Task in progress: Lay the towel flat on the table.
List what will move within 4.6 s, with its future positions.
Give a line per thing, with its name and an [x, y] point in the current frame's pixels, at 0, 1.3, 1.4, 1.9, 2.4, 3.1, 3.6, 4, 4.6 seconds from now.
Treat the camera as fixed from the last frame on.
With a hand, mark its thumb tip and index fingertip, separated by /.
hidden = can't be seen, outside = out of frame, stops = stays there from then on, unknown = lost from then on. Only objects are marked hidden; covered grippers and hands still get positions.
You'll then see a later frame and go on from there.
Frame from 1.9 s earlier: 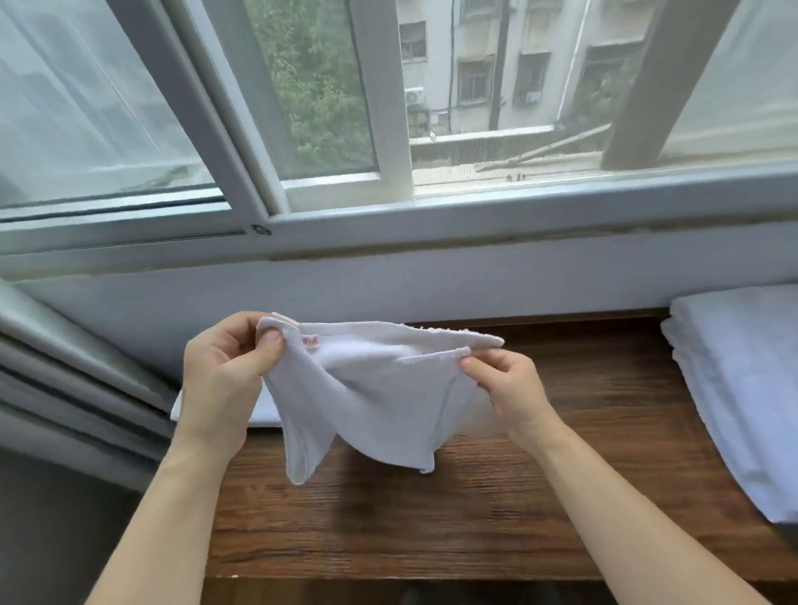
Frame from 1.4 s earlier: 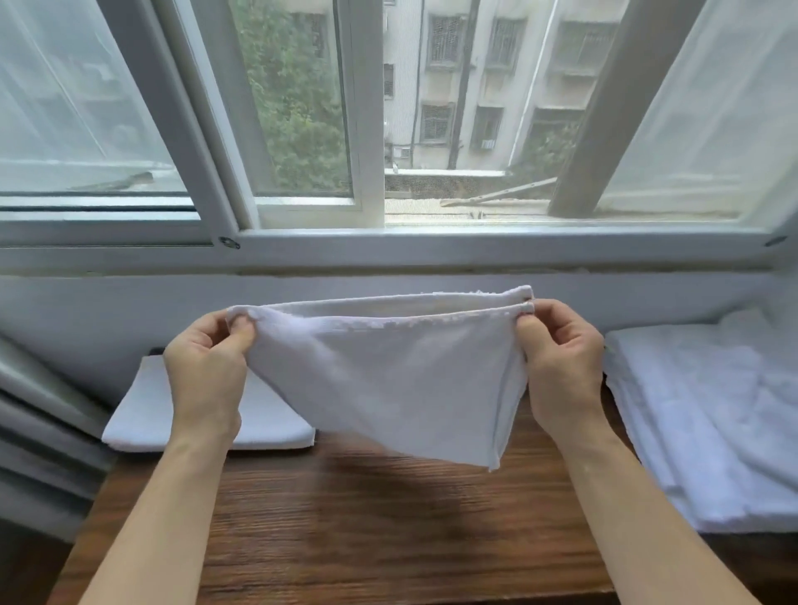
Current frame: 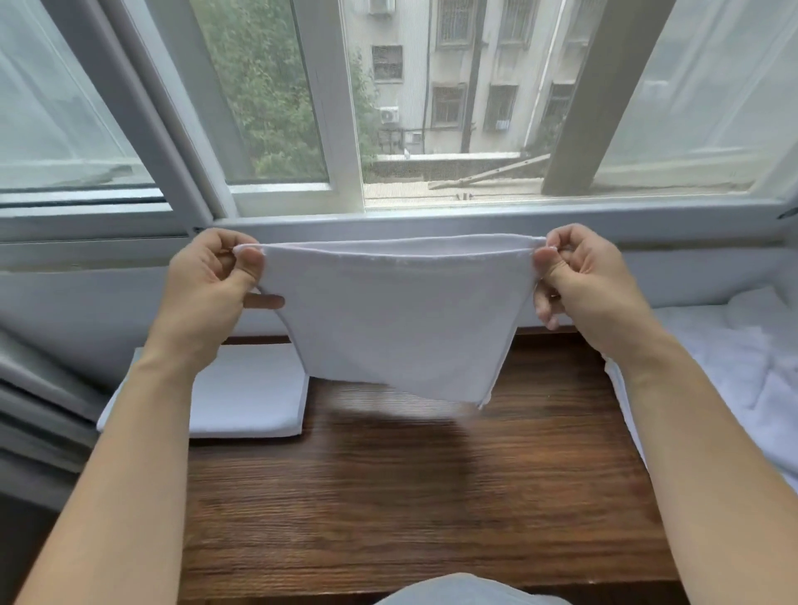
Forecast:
small white towel: [399, 318] [385, 343] [381, 339] [341, 369] [371, 397] [386, 378] [371, 388] [377, 386] [397, 350]
left hand: [257, 238]/[259, 251] [396, 274]/[375, 281] [385, 271]/[372, 275] [346, 285]/[321, 302] [400, 329]/[386, 333] [386, 286]/[385, 307] [391, 301]/[394, 313] [394, 318]/[392, 324] [389, 333]/[358, 302]
right hand: [535, 244]/[547, 253] [457, 328]/[459, 328] [430, 377]/[437, 381] [417, 394]/[419, 385] [381, 334]/[378, 315] [409, 301]/[420, 300] [395, 298]/[415, 302] [394, 305]/[394, 301] [447, 267]/[456, 267]

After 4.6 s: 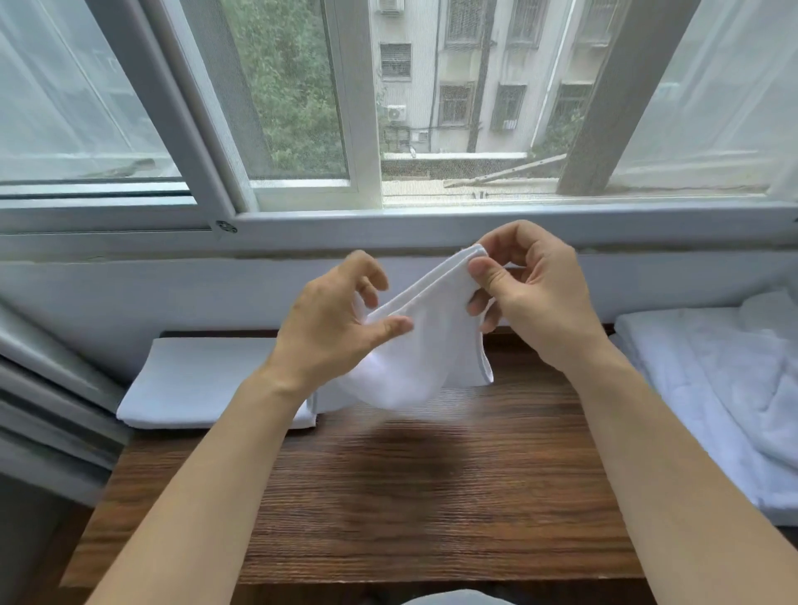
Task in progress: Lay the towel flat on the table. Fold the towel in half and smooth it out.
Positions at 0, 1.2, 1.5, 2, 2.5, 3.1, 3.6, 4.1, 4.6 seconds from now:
small white towel: [421, 343] [443, 309] [439, 365] [428, 454] [429, 458] [428, 458] [426, 455] [430, 445] [405, 422]
left hand: [413, 326]/[384, 295] [338, 278]/[338, 275] [333, 377]/[342, 370] [348, 406]/[347, 401] [349, 382]/[340, 379] [424, 425]/[420, 394] [372, 413]/[354, 384] [369, 402]/[367, 390] [330, 428]/[329, 422]
right hand: [472, 263]/[481, 262] [572, 245]/[567, 242] [563, 350]/[559, 345] [523, 403]/[518, 402] [500, 376]/[500, 375] [423, 420]/[427, 393] [471, 408]/[474, 378] [479, 404]/[483, 390] [484, 395]/[480, 392]

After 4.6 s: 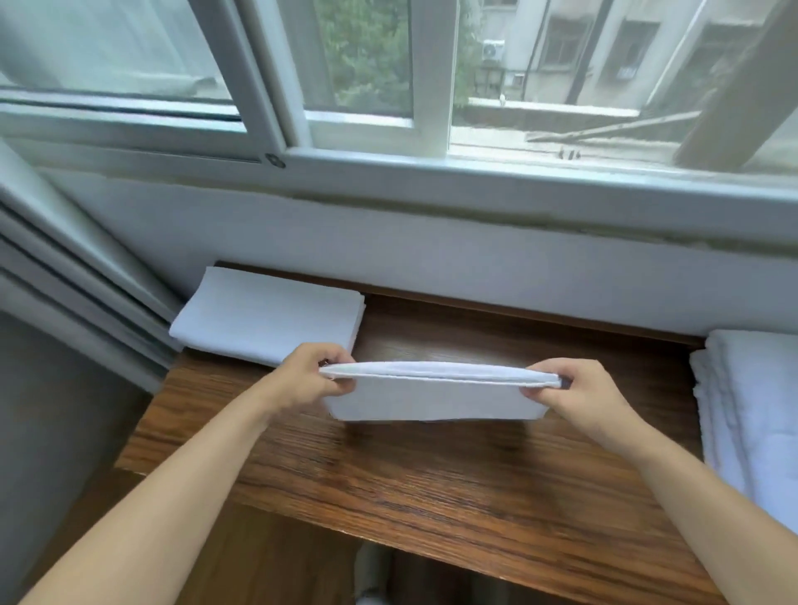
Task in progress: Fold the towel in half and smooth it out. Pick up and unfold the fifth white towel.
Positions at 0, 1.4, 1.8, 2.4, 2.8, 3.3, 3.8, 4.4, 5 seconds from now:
small white towel: [436, 390] [245, 290] [233, 283] [229, 290] [241, 294] [252, 327] stops
left hand: [352, 390]/[351, 384] [222, 292]/[208, 305] [198, 287]/[188, 299] [247, 306]/[249, 281] [252, 302]/[242, 267] [402, 288]/[392, 301] [751, 317]/[739, 336] outside outside
right hand: [523, 392]/[519, 388] [335, 312]/[341, 322] [338, 310]/[341, 321] [282, 314]/[296, 285] [311, 314]/[333, 285] [415, 304]/[426, 308] [741, 344]/[738, 348] outside outside

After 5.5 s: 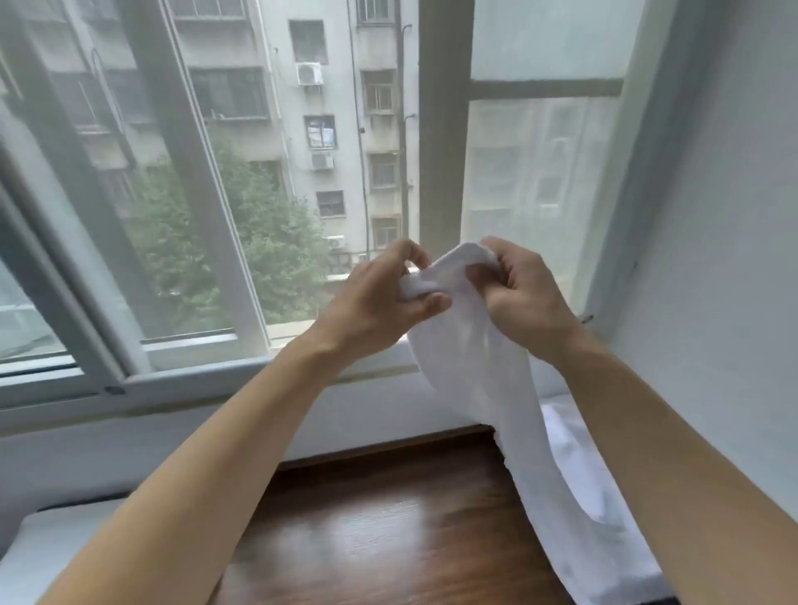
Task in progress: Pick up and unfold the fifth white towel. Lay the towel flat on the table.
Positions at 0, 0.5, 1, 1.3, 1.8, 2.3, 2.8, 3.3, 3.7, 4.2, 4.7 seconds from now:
small white towel: [493, 380] [337, 383] [225, 328] [211, 339] [223, 294] [212, 584] outside outside outside outside [302, 502]
left hand: [443, 298]/[425, 275] [190, 348]/[182, 362] [57, 255]/[56, 287] [6, 157]/outside outside [20, 541]/[23, 548] [174, 577]/[170, 592] [227, 518]/[235, 524] [254, 517]/[252, 522] [257, 508]/[258, 515] [202, 467]/[201, 466]
right hand: [480, 271]/[463, 278] [333, 241]/[324, 255] [286, 143]/[292, 147] [303, 124]/[307, 153] [346, 73]/[345, 97] [386, 449]/[372, 462] [393, 538]/[392, 571] [391, 496]/[390, 512] [389, 491]/[388, 502] [396, 493]/[397, 492] [416, 444]/[413, 444]

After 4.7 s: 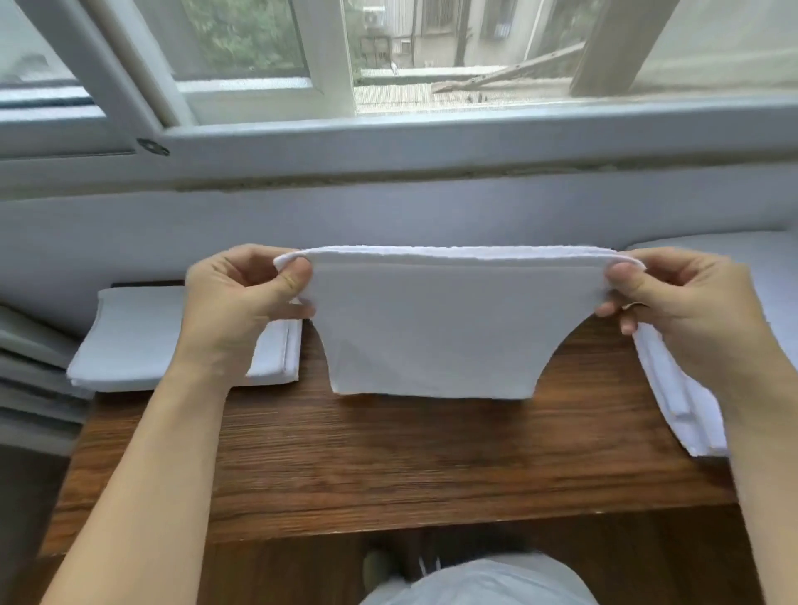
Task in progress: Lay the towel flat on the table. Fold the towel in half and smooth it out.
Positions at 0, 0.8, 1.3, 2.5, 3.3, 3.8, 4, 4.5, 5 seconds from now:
small white towel: [443, 322] [483, 318] [441, 273] [427, 281] [435, 363] [424, 413] [422, 397] stops
left hand: [310, 262]/[308, 260] [306, 221]/[306, 213] [272, 224]/[278, 215] [250, 186]/[257, 203] [297, 359]/[303, 368] [312, 389]/[319, 395] [327, 345]/[328, 356] [334, 344]/[323, 348] [413, 394]/[401, 356]
right hand: [611, 269]/[602, 269] outside/[741, 149] [643, 214]/[633, 215] [620, 199]/[629, 156] [575, 368]/[564, 364] [533, 390]/[526, 389] [516, 356]/[515, 359] [508, 353]/[511, 357] [426, 400]/[427, 362]

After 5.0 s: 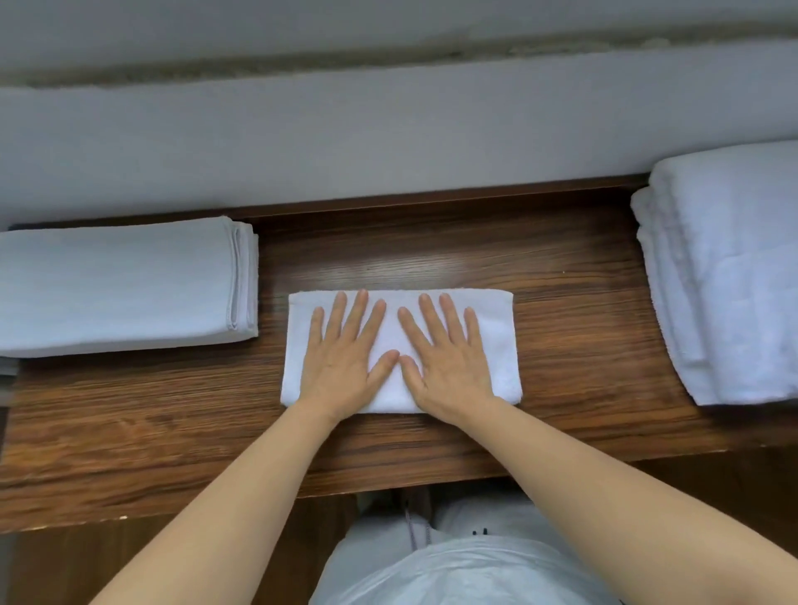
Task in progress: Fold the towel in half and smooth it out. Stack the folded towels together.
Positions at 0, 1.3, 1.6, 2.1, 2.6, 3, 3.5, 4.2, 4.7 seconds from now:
small white towel: [400, 351] [390, 326] [264, 260] [89, 287] [108, 274] [94, 277] [114, 282] [103, 275] [94, 271]
left hand: [391, 349]/[377, 303] [301, 316]/[294, 303] [106, 269]/[119, 263] outside outside outside [89, 272]/[79, 225] outside outside/[24, 285]
right hand: [407, 354]/[408, 309] [469, 295]/[471, 286] [386, 214]/[384, 213] [171, 206]/[196, 238] [197, 211]/[225, 230] [187, 225]/[228, 208] [104, 271]/[121, 223] [91, 360]/[46, 290] [122, 347]/[28, 305]

